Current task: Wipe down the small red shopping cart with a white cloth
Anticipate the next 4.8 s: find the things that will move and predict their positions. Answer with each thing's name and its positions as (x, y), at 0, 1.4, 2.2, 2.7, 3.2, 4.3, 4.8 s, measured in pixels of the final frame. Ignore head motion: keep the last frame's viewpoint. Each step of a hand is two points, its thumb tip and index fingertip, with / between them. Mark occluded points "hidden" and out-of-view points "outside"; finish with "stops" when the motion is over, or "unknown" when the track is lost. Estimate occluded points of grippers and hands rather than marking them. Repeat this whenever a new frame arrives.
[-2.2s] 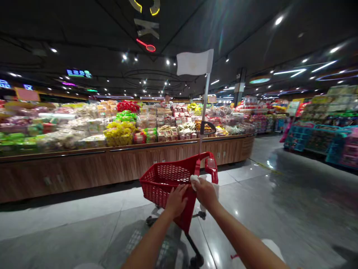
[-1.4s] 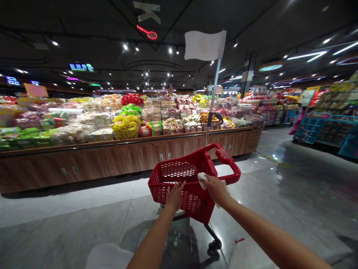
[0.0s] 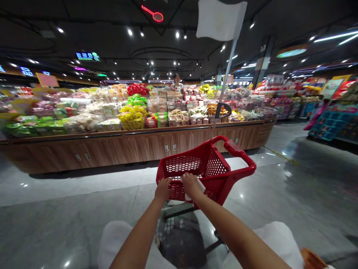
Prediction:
white cloth: (195, 188) (230, 183) (229, 181) (192, 192) (207, 186) (197, 197) (195, 205)
left hand: (169, 190)/(173, 178) (168, 190)/(173, 176) (167, 193)/(173, 178) (170, 193)/(173, 178) (171, 195)/(173, 179) (176, 196)/(181, 184) (175, 194)/(177, 181)
right hand: (185, 181)/(184, 179) (215, 176)/(213, 175) (219, 178)/(216, 172) (186, 183)/(184, 179) (206, 182)/(204, 177) (196, 191)/(188, 187) (196, 202)/(188, 195)

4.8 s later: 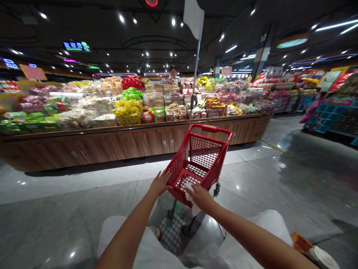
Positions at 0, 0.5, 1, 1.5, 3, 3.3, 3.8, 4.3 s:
small red shopping cart: (197, 163) (201, 164) (201, 164) (203, 163) (195, 161) (189, 161) (183, 160) (182, 161)
white cloth: (192, 198) (190, 189) (196, 197) (198, 191) (189, 193) (208, 185) (202, 188) (193, 190)
left hand: (172, 189)/(174, 176) (174, 187)/(179, 175) (179, 192)/(186, 184) (183, 189)/(190, 179) (182, 188)/(185, 184) (181, 187)/(183, 186) (179, 187)/(181, 186) (177, 188)/(178, 187)
right hand: (193, 195)/(185, 189) (185, 189)/(182, 181) (197, 193)/(191, 187) (200, 188)/(194, 182) (187, 188)/(185, 180) (206, 185)/(201, 177) (198, 183)/(194, 175) (191, 186)/(187, 179)

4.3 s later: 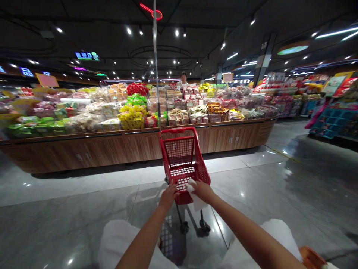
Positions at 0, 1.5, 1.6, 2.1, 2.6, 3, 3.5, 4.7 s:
white cloth: (195, 196) (186, 200) (185, 200) (187, 205) (198, 194) (198, 196) (196, 195) (189, 197)
left hand: (178, 193)/(180, 192) (179, 201)/(188, 201) (178, 202)/(187, 201) (187, 211)/(188, 194) (197, 197)/(204, 192) (198, 199)/(199, 187) (196, 204)/(199, 190) (195, 198)/(195, 189)
right hand: (193, 192)/(189, 184) (203, 205)/(195, 196) (203, 201)/(198, 196) (202, 173)/(201, 175) (205, 191)/(200, 190) (203, 191)/(199, 190) (202, 191)/(197, 189) (197, 187)/(194, 188)

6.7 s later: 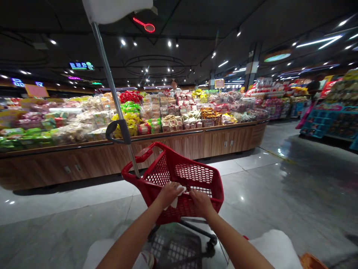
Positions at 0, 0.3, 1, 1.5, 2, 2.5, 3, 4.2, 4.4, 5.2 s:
small red shopping cart: (176, 181) (175, 184) (172, 185) (173, 183) (185, 181) (191, 179) (190, 177) (188, 173) (189, 172) (187, 171)
white cloth: (176, 195) (159, 190) (146, 183) (133, 184) (144, 182) (165, 179) (176, 177) (186, 181) (182, 177) (180, 175)
left hand: (179, 192)/(183, 190) (164, 188)/(165, 182) (140, 188)/(150, 182) (138, 173)/(136, 173) (150, 176)/(155, 169) (170, 173)/(173, 172) (181, 170)/(183, 164) (194, 169)/(192, 165) (186, 160)/(186, 163) (182, 159)/(180, 161)
right hand: (192, 201)/(190, 195) (194, 198)/(192, 191) (196, 192)/(190, 185) (183, 189)/(177, 180) (171, 183)/(171, 187) (190, 181)/(191, 185) (208, 171)/(208, 167) (199, 170)/(202, 176) (199, 171)/(201, 176) (197, 168)/(200, 173)

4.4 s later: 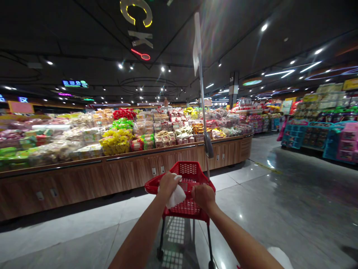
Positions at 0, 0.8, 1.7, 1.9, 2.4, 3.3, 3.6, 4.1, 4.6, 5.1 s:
small red shopping cart: (185, 189) (182, 188) (180, 190) (180, 190) (179, 189) (179, 189) (179, 191) (179, 193) (177, 193) (179, 197)
white cloth: (177, 194) (175, 193) (162, 201) (169, 189) (164, 195) (152, 199) (164, 200) (168, 221) (174, 213) (198, 205)
left hand: (180, 176)/(181, 179) (177, 175)/(175, 177) (163, 180)/(162, 184) (173, 185)/(173, 179) (164, 176)/(163, 182) (155, 186)/(156, 185) (168, 190)/(166, 187) (169, 204)/(172, 202) (173, 195)/(177, 193) (203, 202)/(201, 188)
right hand: (194, 187)/(196, 192) (192, 184)/(195, 190) (193, 185)/(196, 191) (191, 185)/(194, 190) (189, 185)/(192, 191) (194, 183)/(197, 188) (183, 183)/(180, 181) (186, 202)/(185, 204) (196, 189)/(197, 195) (204, 189)/(207, 194)

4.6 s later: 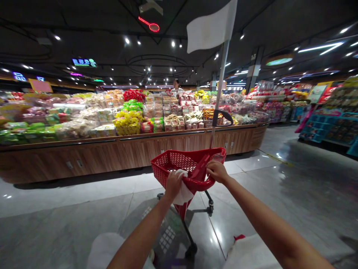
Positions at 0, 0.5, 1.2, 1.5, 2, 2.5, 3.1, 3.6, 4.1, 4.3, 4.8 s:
small red shopping cart: (186, 173) (188, 177) (186, 179) (185, 179) (180, 179) (178, 179) (175, 183) (177, 184) stops
white cloth: (182, 190) (204, 186) (211, 191) (199, 188) (202, 189) (198, 188) (203, 191) (168, 196) (173, 197) (164, 201) (200, 192)
left hand: (182, 175)/(185, 173) (210, 184)/(209, 171) (212, 175)/(214, 174) (200, 188)/(200, 176) (201, 172)/(204, 167) (196, 184)/(196, 179) (205, 185)/(202, 179) (168, 191)/(167, 190) (170, 193)/(172, 189) (160, 197)/(162, 194) (198, 187)/(199, 183)
right hand: (205, 171)/(205, 177) (212, 173)/(215, 177) (215, 174)/(218, 180) (214, 174)/(217, 181) (208, 173)/(210, 179) (206, 175)/(210, 180) (208, 173)/(211, 179) (210, 171)/(213, 177) (197, 176)/(200, 181) (204, 174)/(206, 179) (206, 175)/(208, 179)

